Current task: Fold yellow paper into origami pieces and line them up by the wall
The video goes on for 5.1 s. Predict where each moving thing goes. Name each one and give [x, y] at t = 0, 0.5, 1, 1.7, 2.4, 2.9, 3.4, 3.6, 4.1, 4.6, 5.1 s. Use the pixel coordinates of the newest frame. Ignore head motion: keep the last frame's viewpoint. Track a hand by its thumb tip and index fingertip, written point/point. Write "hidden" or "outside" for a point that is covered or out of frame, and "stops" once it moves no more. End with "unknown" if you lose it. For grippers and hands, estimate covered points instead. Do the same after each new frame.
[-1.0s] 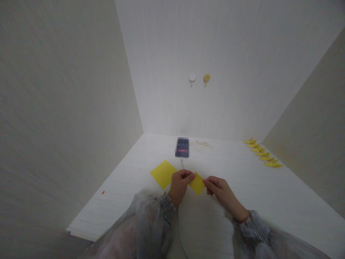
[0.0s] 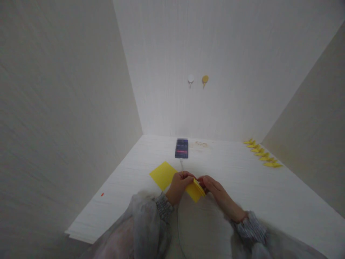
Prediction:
folded yellow origami paper: [196, 191] [197, 191] [197, 192] [197, 193] [198, 192] [197, 192] [197, 192] [197, 193] [197, 196] [197, 198] [197, 201]
left hand: [194, 178]/[196, 180] [196, 181]/[198, 184] [196, 181]/[197, 186] [199, 182]/[198, 185] [200, 185]/[200, 185] [200, 184]/[200, 184] [198, 183]/[199, 184] [199, 183]/[199, 184] [200, 186]/[199, 187] [200, 187]/[198, 188] [201, 190]/[199, 190]
right hand: [203, 180]/[199, 184] [203, 182]/[201, 188] [207, 187]/[200, 185] [207, 188]/[201, 189] [202, 184]/[197, 185] [203, 182]/[198, 185] [203, 183]/[198, 185] [203, 183]/[198, 186] [202, 186]/[198, 189] [202, 187]/[200, 194] [200, 189]/[200, 196]

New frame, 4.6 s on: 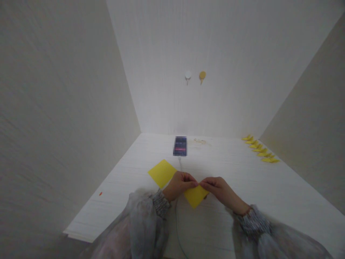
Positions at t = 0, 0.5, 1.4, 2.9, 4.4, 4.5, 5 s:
right hand: [200, 183]/[199, 191] [199, 186]/[199, 192] [205, 179]/[203, 182] [207, 178]/[204, 184] [202, 179]/[203, 183] [204, 179]/[205, 183] [204, 177]/[204, 179]

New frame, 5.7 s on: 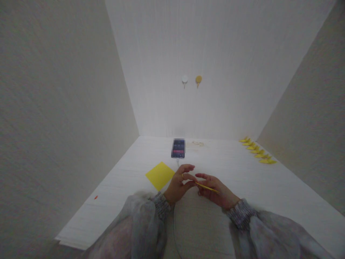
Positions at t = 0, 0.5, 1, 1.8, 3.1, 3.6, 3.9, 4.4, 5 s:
folded yellow origami paper: [205, 187] [201, 176] [200, 184] [198, 188] stops
left hand: [197, 184]/[198, 182] [195, 176]/[194, 177] [196, 177]/[197, 182] [196, 178]/[196, 183] [198, 179]/[198, 183] stops
right hand: [200, 181]/[197, 175] [210, 169]/[201, 172] [201, 180]/[198, 176] [205, 185]/[199, 182] [199, 181]/[197, 185] stops

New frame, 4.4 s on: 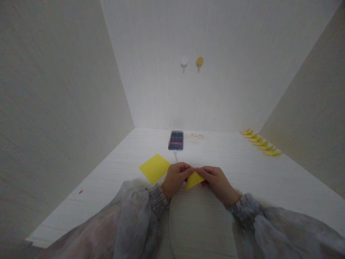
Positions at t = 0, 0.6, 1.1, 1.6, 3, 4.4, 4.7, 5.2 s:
folded yellow origami paper: [194, 179] [193, 180] [191, 180] [190, 173] [195, 181] [191, 170] [194, 171] [197, 170]
left hand: [195, 168]/[193, 172] [195, 169]/[193, 172] [193, 170]/[191, 172] [189, 166]/[187, 167] [197, 173]/[197, 174] [187, 162]/[186, 167] [188, 162]/[190, 164] [194, 164]/[196, 159]

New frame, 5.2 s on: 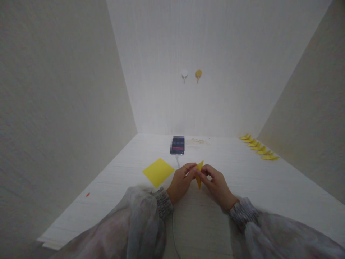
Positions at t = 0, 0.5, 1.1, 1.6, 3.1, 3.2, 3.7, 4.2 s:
folded yellow origami paper: [199, 174] [198, 175] [198, 175] [201, 176] [201, 178] [199, 176] [198, 180] [198, 182]
left hand: [196, 169]/[198, 164] [197, 170]/[200, 168] [195, 168]/[199, 166] [193, 164]/[195, 161] [196, 171]/[199, 171] [194, 170]/[197, 170] [196, 173]/[199, 173] [197, 173]/[197, 173]
right hand: [199, 172]/[200, 176] [197, 175]/[197, 174] [201, 171]/[199, 170] [202, 173]/[197, 170] [202, 179]/[201, 166] [206, 174]/[201, 166] [198, 172]/[198, 175] [199, 173]/[199, 176]

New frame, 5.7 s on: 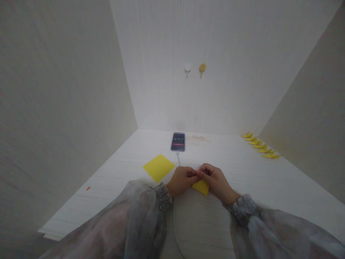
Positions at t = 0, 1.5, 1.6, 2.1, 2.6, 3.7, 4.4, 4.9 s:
folded yellow origami paper: [201, 186] [200, 171] [200, 171] [199, 171] [194, 166] stops
left hand: [201, 177]/[200, 180] [196, 171]/[195, 164] [198, 176]/[197, 166] [199, 178]/[197, 169] [196, 171]/[192, 167] [195, 166]/[189, 166] stops
right hand: [197, 172]/[200, 176] [207, 168]/[205, 168] [207, 169]/[205, 168] [205, 169]/[203, 169] [201, 173]/[201, 169] [202, 170]/[203, 170] [203, 168]/[200, 170] [199, 172]/[200, 171]

